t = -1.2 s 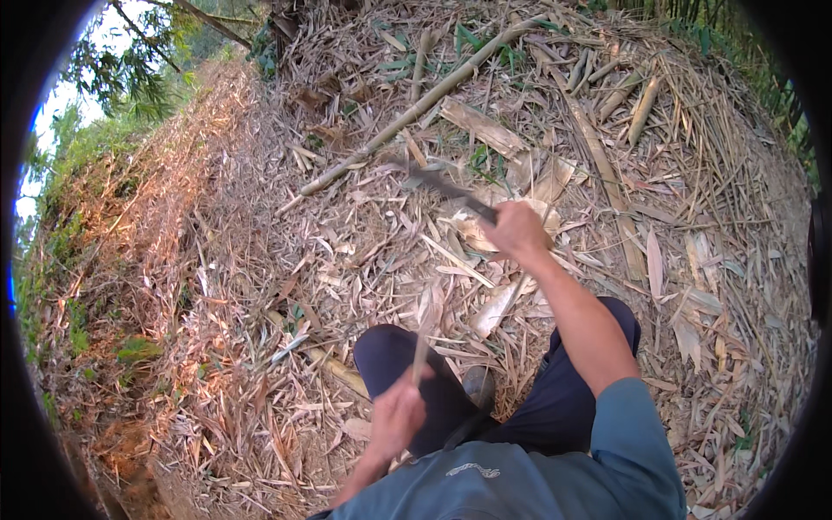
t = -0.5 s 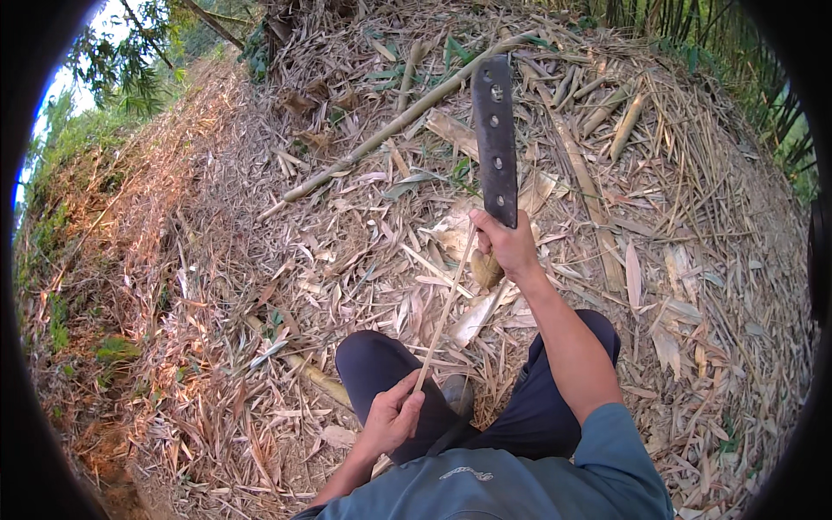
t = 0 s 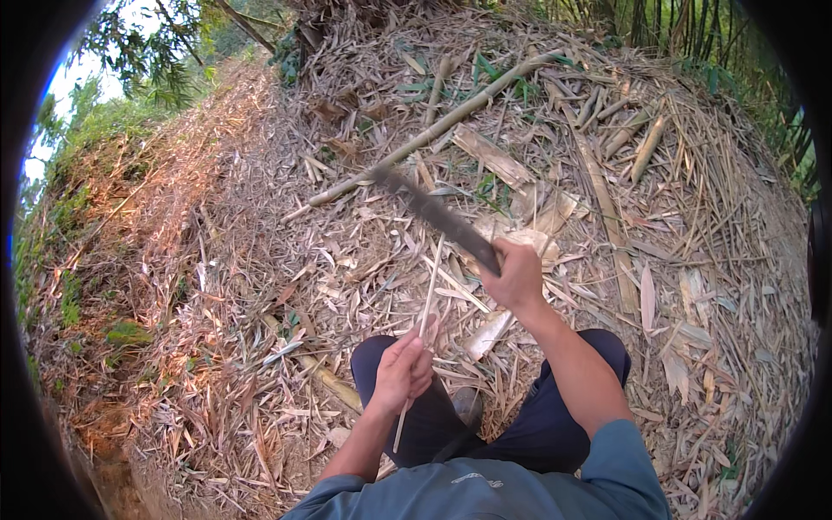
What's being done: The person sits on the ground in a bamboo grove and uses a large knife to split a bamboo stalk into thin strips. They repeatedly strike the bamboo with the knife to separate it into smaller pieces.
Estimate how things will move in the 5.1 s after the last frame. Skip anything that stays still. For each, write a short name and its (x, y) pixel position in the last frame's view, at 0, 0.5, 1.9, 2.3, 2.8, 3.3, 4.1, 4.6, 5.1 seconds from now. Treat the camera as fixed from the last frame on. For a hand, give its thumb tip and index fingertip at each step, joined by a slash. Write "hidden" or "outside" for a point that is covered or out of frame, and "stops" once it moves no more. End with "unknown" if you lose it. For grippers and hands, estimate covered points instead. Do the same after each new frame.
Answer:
large cleaver knife with holes: (458, 230) (416, 303) (427, 249) (408, 315) (443, 247) (446, 242) (534, 201) (538, 192) (407, 329)
thin bamboo strip: (421, 335) (397, 341) (404, 343) (401, 344) (411, 350) (325, 303) (427, 338) (442, 358) (400, 303)
left hand: (418, 340)/(432, 318) (393, 338)/(408, 344) (399, 383)/(406, 358) (397, 353)/(412, 338) (403, 388)/(411, 368) (335, 304)/(341, 301) (437, 387)/(445, 381) (435, 379)/(451, 384) (397, 342)/(404, 352)
right hand: (477, 259)/(492, 263) (459, 277)/(465, 275) (459, 272)/(469, 271) (444, 301)/(454, 296) (467, 270)/(477, 268) (446, 280)/(461, 295) (499, 242)/(506, 247) (502, 228)/(506, 245) (448, 310)/(454, 309)

